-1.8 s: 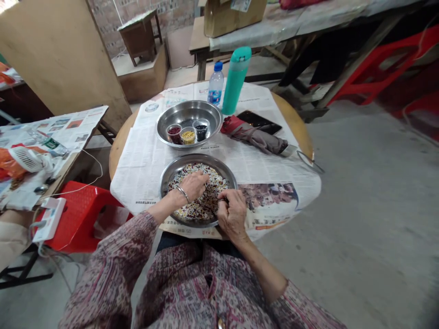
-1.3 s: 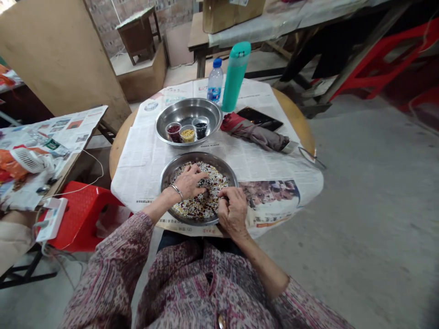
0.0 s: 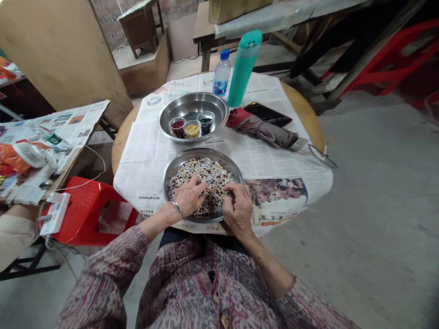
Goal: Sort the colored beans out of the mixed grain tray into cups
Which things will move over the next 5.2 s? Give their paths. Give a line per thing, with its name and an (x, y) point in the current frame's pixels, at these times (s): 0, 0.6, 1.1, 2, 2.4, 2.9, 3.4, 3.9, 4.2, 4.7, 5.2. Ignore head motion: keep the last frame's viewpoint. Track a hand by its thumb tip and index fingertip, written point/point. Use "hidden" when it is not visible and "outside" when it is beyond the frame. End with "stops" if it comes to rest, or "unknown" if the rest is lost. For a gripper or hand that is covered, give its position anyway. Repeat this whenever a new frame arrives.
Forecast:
left hand: (203, 198)/(207, 190) (208, 171)/(212, 172) (197, 206)/(200, 191) (190, 182)/(197, 184) (206, 189)/(213, 190) (205, 200)/(212, 197) (205, 181)/(204, 166) (179, 191)/(187, 193) (170, 183)/(175, 183) (168, 180)/(174, 176) (168, 179)/(174, 176)
right hand: (229, 197)/(222, 192) (229, 197)/(223, 192) (228, 197)/(222, 193) (231, 195)/(225, 191) (230, 195)/(225, 192) (230, 195)/(224, 192) (230, 194)/(224, 192) (230, 195)/(224, 192) (208, 196)/(202, 193) (195, 178)/(190, 175) (183, 185)/(181, 185)

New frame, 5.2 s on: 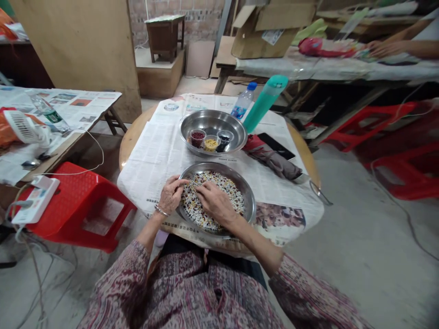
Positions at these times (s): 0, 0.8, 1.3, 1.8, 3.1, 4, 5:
left hand: (182, 185)/(189, 183) (181, 186)/(189, 184) (181, 187)/(189, 184) (181, 188)/(190, 185) (181, 187)/(189, 184) (203, 198)/(206, 188) (208, 196)/(210, 195)
right hand: (197, 194)/(194, 193) (209, 191)/(207, 194) (233, 135)/(230, 135) (225, 138)/(226, 137) (207, 178)/(206, 178) (215, 198)/(210, 190) (218, 196)/(215, 199)

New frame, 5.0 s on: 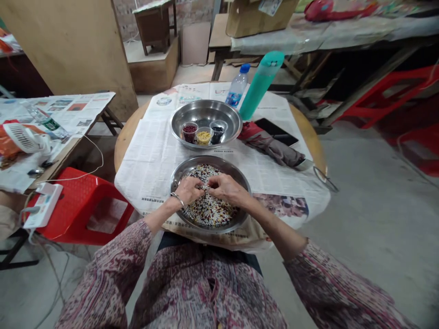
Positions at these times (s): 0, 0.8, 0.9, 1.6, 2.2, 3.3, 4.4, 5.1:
left hand: (202, 191)/(204, 190) (203, 197)/(206, 196) (202, 195)/(203, 187) (208, 207)/(213, 201) (210, 218)/(218, 224) (205, 215)/(205, 197) (211, 218)/(217, 208) (221, 197)/(225, 194)
right hand: (211, 191)/(208, 193) (218, 196)/(215, 198) (218, 191)/(214, 191) (219, 201)/(208, 196) (225, 196)/(219, 193) (233, 202)/(226, 197) (240, 200)/(237, 189) (243, 201)/(238, 190)

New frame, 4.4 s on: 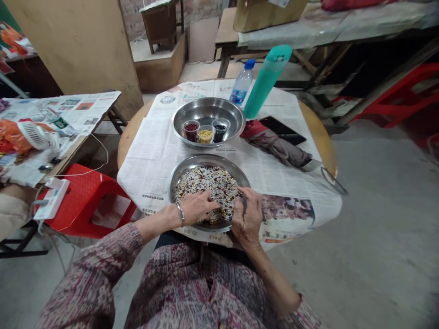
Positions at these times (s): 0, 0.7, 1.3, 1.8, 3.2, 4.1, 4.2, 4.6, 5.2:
left hand: (209, 216)/(217, 207) (221, 196)/(225, 194) (187, 194)/(187, 196) (186, 194)/(188, 197) (182, 189)/(184, 181) (183, 190)/(184, 182) (182, 189)/(184, 181) (176, 185)/(182, 176) (175, 186)/(182, 177)
right hand: (239, 200)/(236, 188) (242, 200)/(237, 189) (209, 209)/(205, 203) (205, 189)/(209, 178) (188, 199)/(181, 197) (214, 184)/(208, 182) (211, 185)/(211, 177) (184, 195)/(180, 195) (198, 210)/(193, 202)

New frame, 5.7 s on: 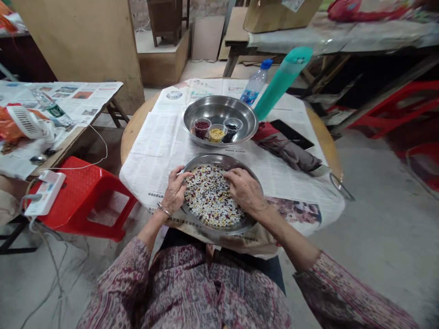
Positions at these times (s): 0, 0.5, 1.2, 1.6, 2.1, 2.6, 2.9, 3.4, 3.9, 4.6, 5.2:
right hand: (229, 181)/(220, 179) (194, 204)/(190, 204) (205, 193)/(199, 190) (221, 219)/(215, 225) (209, 215)/(202, 219) (190, 194)/(186, 187) (226, 187)/(223, 191) (204, 193)/(195, 192) (227, 181)/(217, 179) (214, 187)/(207, 185) (209, 177)/(202, 178)

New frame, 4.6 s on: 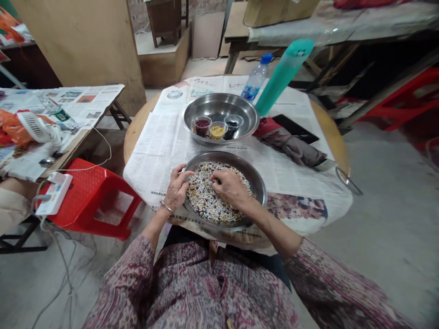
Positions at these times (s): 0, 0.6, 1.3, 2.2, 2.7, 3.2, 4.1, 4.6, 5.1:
left hand: (187, 181)/(195, 175) (187, 181)/(195, 175) (187, 181)/(195, 176) (187, 181)/(195, 176) (187, 182)/(195, 176) (187, 181)/(195, 176) (206, 204)/(210, 206) (215, 212)/(212, 194) (240, 194)/(247, 190)
right hand: (216, 184)/(209, 183) (211, 175)/(204, 176) (213, 206)/(204, 208) (233, 208)/(231, 213) (212, 189)/(207, 189) (214, 211)/(206, 216) (227, 200)/(221, 201) (241, 205)/(236, 204) (250, 212)/(247, 205)

